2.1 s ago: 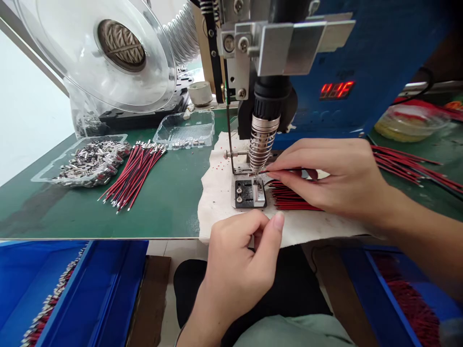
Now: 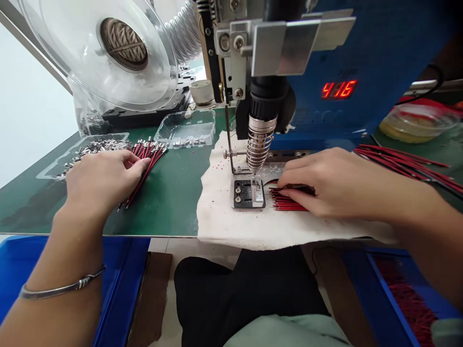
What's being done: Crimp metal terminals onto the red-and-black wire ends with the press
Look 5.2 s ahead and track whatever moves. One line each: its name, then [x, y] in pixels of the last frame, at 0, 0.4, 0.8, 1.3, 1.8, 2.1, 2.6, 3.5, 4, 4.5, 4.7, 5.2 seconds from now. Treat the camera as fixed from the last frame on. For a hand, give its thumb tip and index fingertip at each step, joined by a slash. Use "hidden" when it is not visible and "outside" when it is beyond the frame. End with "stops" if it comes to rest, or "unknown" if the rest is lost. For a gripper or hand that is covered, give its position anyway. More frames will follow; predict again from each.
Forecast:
red-and-black wire: [297, 186] [298, 187] [298, 186] [299, 185] [299, 180] [296, 180] [296, 180] [298, 173] [290, 178] [292, 179] [288, 176] [289, 173]
small metal terminal: hidden hidden hidden hidden hidden hidden hidden hidden [223, 203] [237, 198] [239, 193] [244, 181]
left hand: [147, 159]/[139, 169] [146, 160]/[138, 178] [151, 162]/[140, 180] [141, 154]/[124, 172] [110, 161]/[98, 163] [116, 163]/[97, 162] unknown
right hand: [285, 185]/[286, 199] [284, 184]/[287, 199] [283, 184]/[286, 199] [283, 182]/[285, 198] [280, 177]/[277, 188] [276, 179]/[270, 188] [272, 178]/[268, 189] [268, 183]/[271, 194] [256, 184]/[298, 198] [263, 180]/[284, 190] [258, 178]/[275, 189] [261, 182]/[273, 190]

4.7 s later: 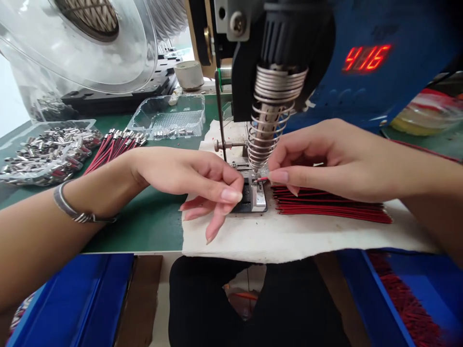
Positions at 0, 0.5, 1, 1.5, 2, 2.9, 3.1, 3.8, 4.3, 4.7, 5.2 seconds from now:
small metal terminal: [236, 198] [242, 181] [239, 193] [239, 188] [239, 184] [249, 177] [250, 178] [249, 179] [249, 179] [249, 178] hidden
left hand: [259, 225]/[215, 208] [280, 203]/[213, 209] [269, 213]/[217, 199] [265, 216]/[223, 199] [266, 201]/[217, 193] [282, 201]/[221, 192] [280, 202]/[217, 188] [288, 195]/[217, 190] [283, 193]/[215, 191] [269, 195]/[216, 192] [268, 191]/[219, 206]
right hand: [260, 177]/[281, 190] [262, 181]/[276, 191] [260, 177]/[275, 190] [262, 177]/[273, 189] [265, 176]/[274, 191] [264, 178]/[276, 191] [266, 177]/[276, 190] [265, 174]/[274, 189] [265, 173]/[272, 189] stops

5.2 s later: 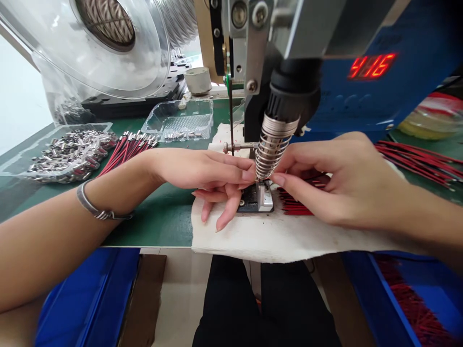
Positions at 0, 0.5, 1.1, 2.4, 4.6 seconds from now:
left hand: [276, 191]/[228, 205] [283, 193]/[229, 208] [288, 198]/[228, 194] [269, 197]/[233, 193] [250, 179]/[219, 162]

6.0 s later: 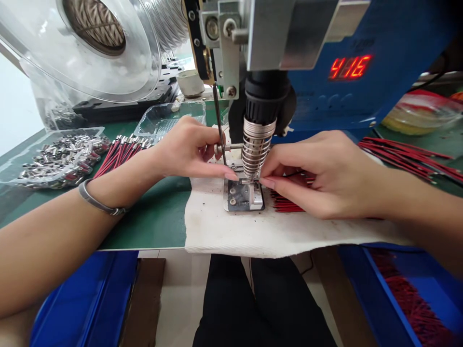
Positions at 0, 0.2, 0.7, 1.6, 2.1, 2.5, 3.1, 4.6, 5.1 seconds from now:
red-and-black wire: [297, 176] [297, 176] [297, 177] [299, 172] [303, 166] stops
left hand: [239, 183]/[207, 160] [239, 183]/[206, 159] [237, 176]/[208, 161] [240, 171]/[210, 162] stops
right hand: [267, 179]/[273, 193] [267, 179]/[273, 191] [268, 179]/[273, 193] [267, 174]/[270, 192] [260, 172]/[267, 190] [261, 169]/[264, 186] [256, 173]/[266, 188] [262, 174]/[266, 189] [261, 173]/[267, 190]

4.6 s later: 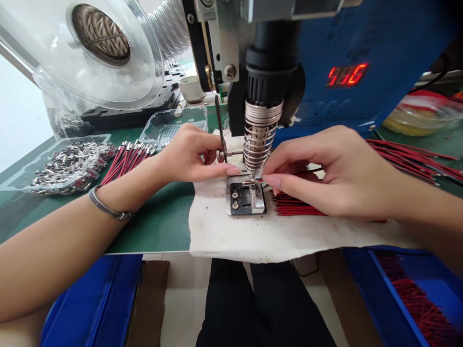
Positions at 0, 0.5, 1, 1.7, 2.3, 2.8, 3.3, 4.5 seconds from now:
red-and-black wire: [301, 173] [301, 173] [300, 174] [303, 185] [311, 180] [298, 184] [296, 185] [329, 193]
small metal terminal: [248, 183] [248, 182] [248, 184] [250, 190] [254, 183] [247, 183] [247, 188] [254, 193]
left hand: [240, 176]/[215, 164] [241, 176]/[215, 165] [240, 176]/[217, 166] [242, 174]/[212, 163] [243, 170]/[212, 162] [238, 174]/[206, 165] [242, 173]/[208, 166] [264, 254]/[239, 223]
right hand: [264, 179]/[267, 193] [263, 178]/[268, 194] [266, 179]/[269, 194] [274, 179]/[272, 193] [275, 172]/[272, 188] [264, 178]/[268, 187] [265, 180]/[266, 192] [267, 188]/[276, 201]

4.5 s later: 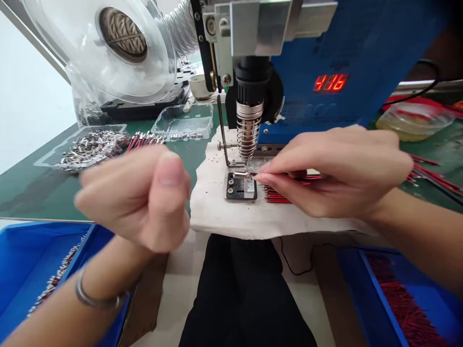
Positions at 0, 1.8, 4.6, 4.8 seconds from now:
red-and-black wire: [297, 175] [140, 166] hidden hidden
left hand: [244, 218]/[232, 204] [144, 156]/[140, 157] [100, 159]/[94, 155] [101, 155]/[96, 153]

